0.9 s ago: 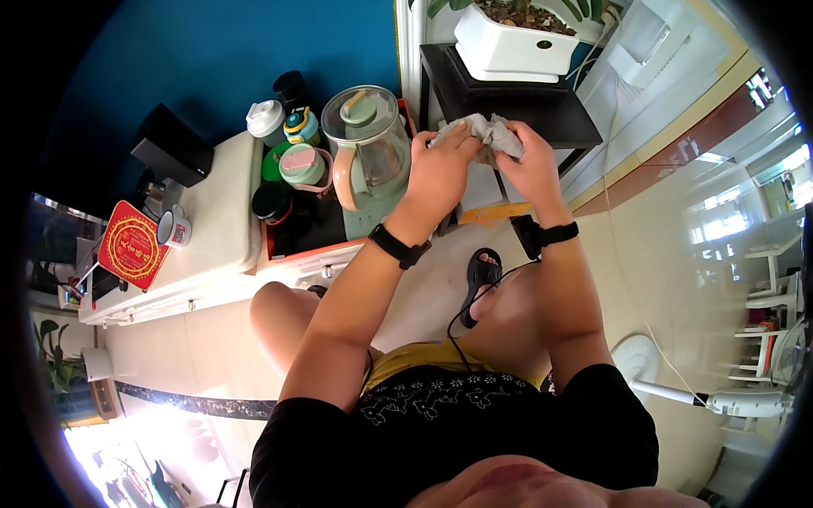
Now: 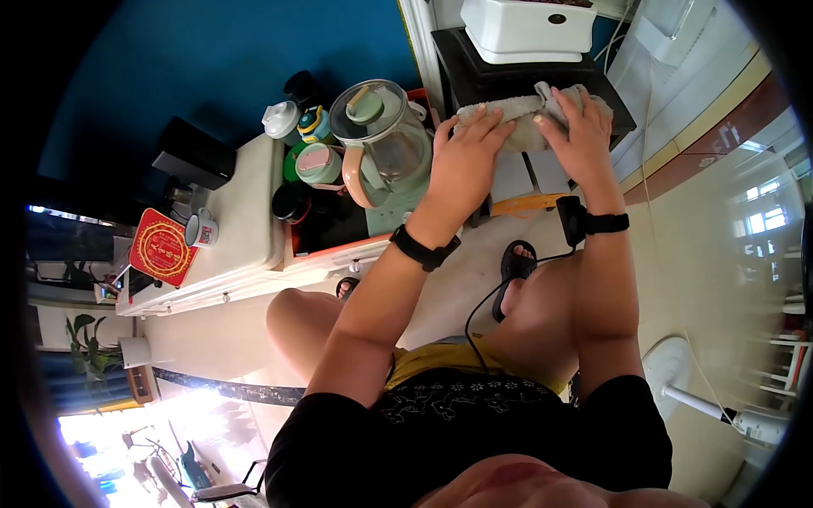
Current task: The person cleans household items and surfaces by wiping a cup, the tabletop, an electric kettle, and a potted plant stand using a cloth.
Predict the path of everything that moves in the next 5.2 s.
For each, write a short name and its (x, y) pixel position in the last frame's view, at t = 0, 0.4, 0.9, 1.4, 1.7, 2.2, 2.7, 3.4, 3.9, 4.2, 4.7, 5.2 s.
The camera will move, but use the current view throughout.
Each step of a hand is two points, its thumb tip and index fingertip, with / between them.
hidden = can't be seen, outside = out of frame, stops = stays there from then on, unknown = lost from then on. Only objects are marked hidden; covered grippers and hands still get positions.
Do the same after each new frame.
grey cleaning cloth: (531, 117) (509, 122) (504, 123) (469, 99) (466, 96) (474, 101) (467, 98) (472, 104) (467, 85) (471, 92) (467, 118) (531, 98)
left hand: (493, 146)/(510, 124) (476, 156)/(500, 138) (470, 150)/(491, 137) (447, 67)/(458, 63) (449, 81)/(462, 69) (447, 73)/(447, 50) (461, 44)/(454, 25) (466, 79)/(464, 59) (446, 42)/(442, 28) (448, 53)/(452, 41) (449, 88)/(464, 68) (489, 97)/(472, 73)
right hand: (542, 120)/(555, 88) (524, 145)/(511, 104) (532, 118)/(516, 91) (472, 150)/(467, 104) (483, 142)/(471, 105) (488, 141)/(495, 96) (477, 137)/(480, 103) (484, 141)/(472, 111) (497, 123)/(492, 99) (498, 122)/(494, 99) (488, 131)/(484, 116) (599, 95)/(593, 90)

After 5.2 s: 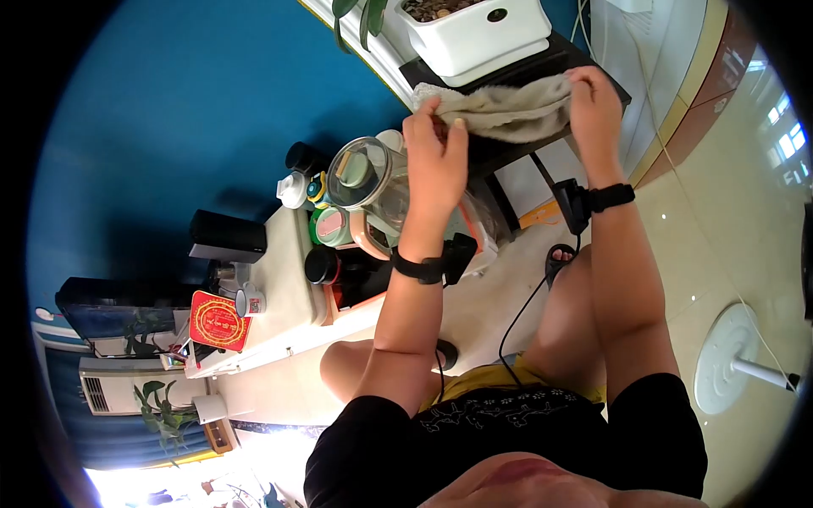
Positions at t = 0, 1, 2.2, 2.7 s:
grey cleaning cloth: (506, 110) (497, 110) (556, 78) (536, 94)
left hand: (460, 127)/(438, 106) (492, 146)/(476, 125) (541, 123)/(553, 100) (524, 117)/(533, 104)
right hand: (576, 79)/(569, 75) (512, 92)/(505, 88) (555, 40)/(549, 28) (559, 103)/(556, 88)

